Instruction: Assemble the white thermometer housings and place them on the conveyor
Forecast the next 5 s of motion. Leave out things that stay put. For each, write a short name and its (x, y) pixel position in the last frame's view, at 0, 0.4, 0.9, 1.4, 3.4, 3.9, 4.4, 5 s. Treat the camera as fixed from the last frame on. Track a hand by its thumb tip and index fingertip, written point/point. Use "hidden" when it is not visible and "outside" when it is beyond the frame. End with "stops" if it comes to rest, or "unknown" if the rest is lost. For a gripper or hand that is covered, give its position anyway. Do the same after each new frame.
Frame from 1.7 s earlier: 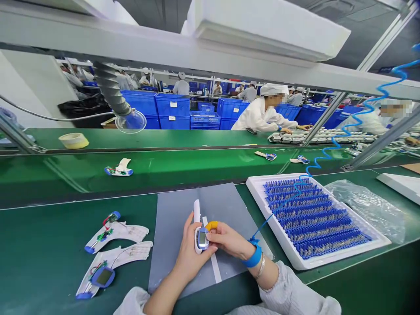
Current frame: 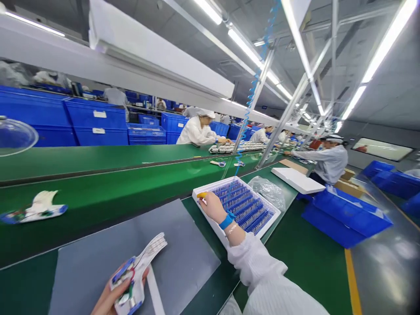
white thermometer housing with blue display: (124, 277) (122, 278) (112, 273) (109, 279) hidden (174, 176) stops
white thermometer housing with blue display: (37, 210) (37, 210) (37, 210) (37, 210) hidden (21, 309) outside (83, 299)
small blue trigger button: hidden (150, 274) (145, 265) (141, 266) hidden hidden hidden hidden
right hand: (200, 203)/(197, 200) (148, 266)/(141, 259) (145, 271)/(138, 258) (146, 266)/(141, 261) unknown

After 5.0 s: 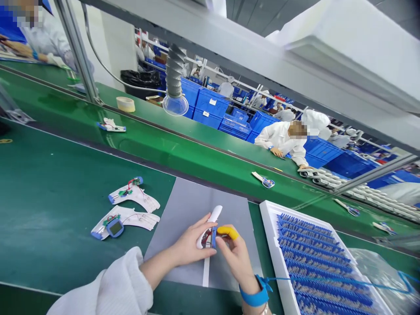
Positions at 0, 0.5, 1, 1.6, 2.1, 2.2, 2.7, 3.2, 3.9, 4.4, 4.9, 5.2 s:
left hand: (213, 251)/(217, 224) (212, 254)/(217, 226) (212, 248)/(215, 222) (214, 257)/(211, 226) (213, 256)/(211, 226) (213, 254)/(211, 227) (208, 237)/(206, 220) (208, 245)/(215, 228) (205, 246)/(215, 226) (207, 249)/(217, 227) (211, 236)/(211, 223) (210, 237)/(210, 225)
right hand: (220, 237)/(217, 233) (218, 238)/(216, 237) (223, 232)/(219, 234) (212, 237)/(209, 233) (212, 236)/(209, 232) (211, 237)/(208, 232) (220, 237)/(216, 230) (249, 242)/(244, 238) (212, 246)/(208, 242) (216, 244)/(213, 240) (268, 235)/(268, 224) (286, 239)/(284, 239)

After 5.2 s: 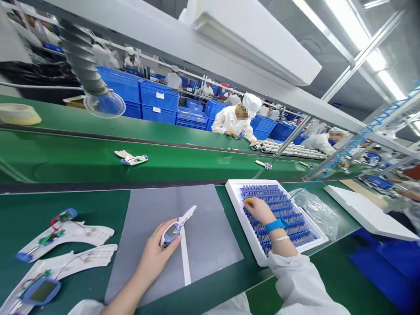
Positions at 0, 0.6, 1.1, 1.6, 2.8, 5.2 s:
small blue trigger button: hidden hidden hidden (187, 244) (179, 227) hidden
left hand: (178, 235)/(177, 223) (171, 226)/(169, 215) (169, 231)/(169, 216) (181, 245)/(176, 216) (175, 229)/(163, 210) unknown
right hand: (247, 203)/(246, 203) (246, 197)/(245, 197) (246, 198)/(245, 199) (188, 233)/(187, 239) (186, 229)/(183, 218) unknown

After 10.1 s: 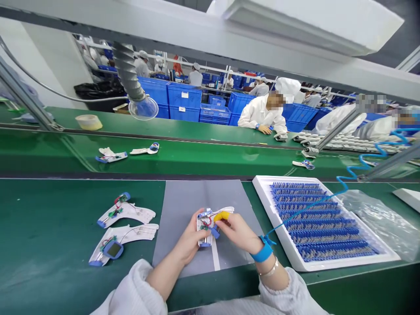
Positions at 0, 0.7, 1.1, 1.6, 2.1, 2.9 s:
white thermometer housing with blue display: (207, 224) (204, 220) (202, 219) (200, 217) (198, 218) (224, 154)
small blue trigger button: (215, 232) (211, 222) (209, 220) (207, 218) (207, 218) hidden
left hand: (211, 230)/(204, 209) (208, 221)/(200, 207) (206, 220)/(196, 206) (205, 218)/(194, 206) (204, 215)/(193, 206) (220, 229)/(222, 221)
right hand: (217, 220)/(215, 227) (214, 224)/(208, 218) (212, 222)/(209, 215) (215, 211)/(210, 200) (213, 214)/(203, 210) (192, 155)/(190, 148)

